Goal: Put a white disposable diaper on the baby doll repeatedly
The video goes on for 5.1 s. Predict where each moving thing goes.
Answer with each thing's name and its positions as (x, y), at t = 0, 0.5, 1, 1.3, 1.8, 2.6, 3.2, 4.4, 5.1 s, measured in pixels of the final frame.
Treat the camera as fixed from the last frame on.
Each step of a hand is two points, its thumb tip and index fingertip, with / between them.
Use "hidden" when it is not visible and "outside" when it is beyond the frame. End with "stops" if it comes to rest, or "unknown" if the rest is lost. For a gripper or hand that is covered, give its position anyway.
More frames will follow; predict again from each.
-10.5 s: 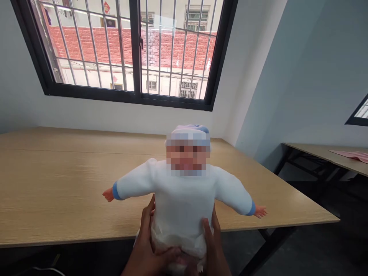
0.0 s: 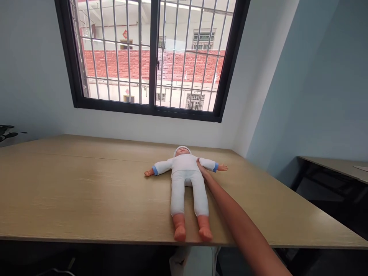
baby doll in white suit: hidden (190, 173) (190, 173) (190, 173) (190, 173) (190, 173) (191, 171) (188, 159) (189, 156)
white disposable diaper: hidden (203, 266) (202, 263) (205, 271) (201, 263) (201, 254) (201, 252) (240, 205) (191, 197)

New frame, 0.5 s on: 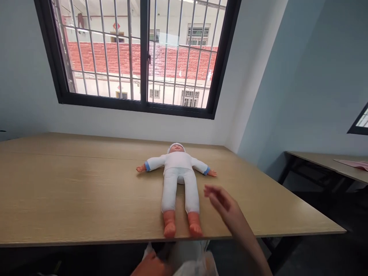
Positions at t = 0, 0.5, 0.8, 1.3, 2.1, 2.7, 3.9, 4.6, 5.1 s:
baby doll in white suit: (179, 169) (179, 169) (179, 169) (179, 169) (179, 169) (180, 167) (177, 155) (178, 152) (183, 156)
white disposable diaper: (187, 259) (187, 256) (190, 264) (186, 257) (188, 247) (187, 245) (227, 198) (181, 192) (179, 191)
left hand: (172, 250)/(171, 244) (180, 268)/(185, 269) outside/(174, 274) (180, 253)/(172, 241) (158, 213)/(159, 205) (177, 206)/(182, 216) (170, 142)/(187, 148) (175, 126)/(190, 132) (184, 139)/(198, 148)
right hand: (208, 195)/(204, 189) (190, 259)/(182, 239) (210, 253)/(201, 255) (206, 257)/(197, 237) (197, 253)/(190, 247) (194, 259)/(186, 244) (226, 226)/(212, 209) (185, 224)/(175, 201) (171, 212)/(164, 194)

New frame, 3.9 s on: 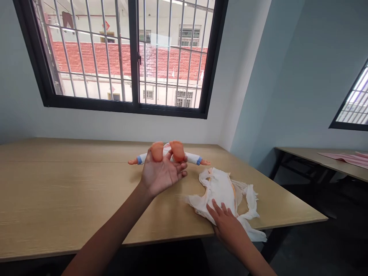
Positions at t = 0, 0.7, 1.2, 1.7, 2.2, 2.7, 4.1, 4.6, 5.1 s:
baby doll in white suit: (169, 156) (171, 153) (175, 157) (173, 167) (174, 166) (174, 168) (173, 171) stops
white disposable diaper: (221, 196) (176, 193) (174, 191) (174, 189) (175, 186) (176, 192) (174, 199) stops
left hand: (161, 144)/(178, 149) (166, 127)/(181, 133) (175, 140)/(189, 149) (165, 200)/(181, 207) (173, 184)/(188, 188) (173, 201)/(190, 209) (184, 239)/(176, 265) (183, 243)/(174, 271) (181, 244)/(173, 274)
right hand: (221, 224)/(207, 208) (181, 224)/(170, 203) (166, 214)/(159, 196) unknown

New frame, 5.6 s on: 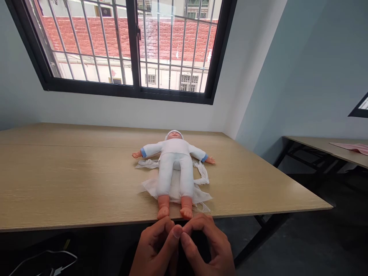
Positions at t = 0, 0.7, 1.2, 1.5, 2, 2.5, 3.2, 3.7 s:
white disposable diaper: (175, 183) (175, 183) (175, 183) (175, 183) (175, 183) (177, 186) (183, 154) (181, 153)
left hand: (184, 226)/(175, 251) (184, 225)/(179, 247) (175, 205)/(170, 218) (174, 184)/(170, 166) (150, 181)/(163, 179) (161, 179)/(168, 177) (171, 148)/(172, 152) (175, 155)/(171, 152)
right hand: (183, 233)/(182, 242) (188, 232)/(185, 243) (192, 209)/(187, 212) (178, 185)/(178, 180) (202, 182)/(190, 184) (193, 185)/(186, 186) (193, 158)/(191, 158) (186, 150)/(186, 147)

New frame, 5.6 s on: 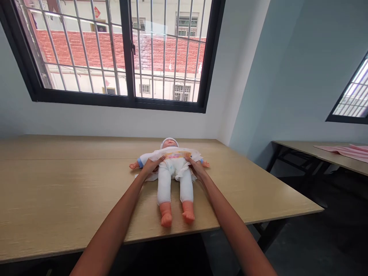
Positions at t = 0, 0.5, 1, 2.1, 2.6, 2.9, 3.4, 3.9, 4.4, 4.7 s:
right hand: (185, 157)/(185, 157) (185, 157)/(184, 158) (184, 157)/(184, 156) (188, 152)/(186, 154) (186, 154)/(185, 156) (183, 158)/(183, 159) (187, 166)/(187, 167) (192, 158)/(190, 159) (191, 185)/(195, 181) (189, 171)/(191, 172)

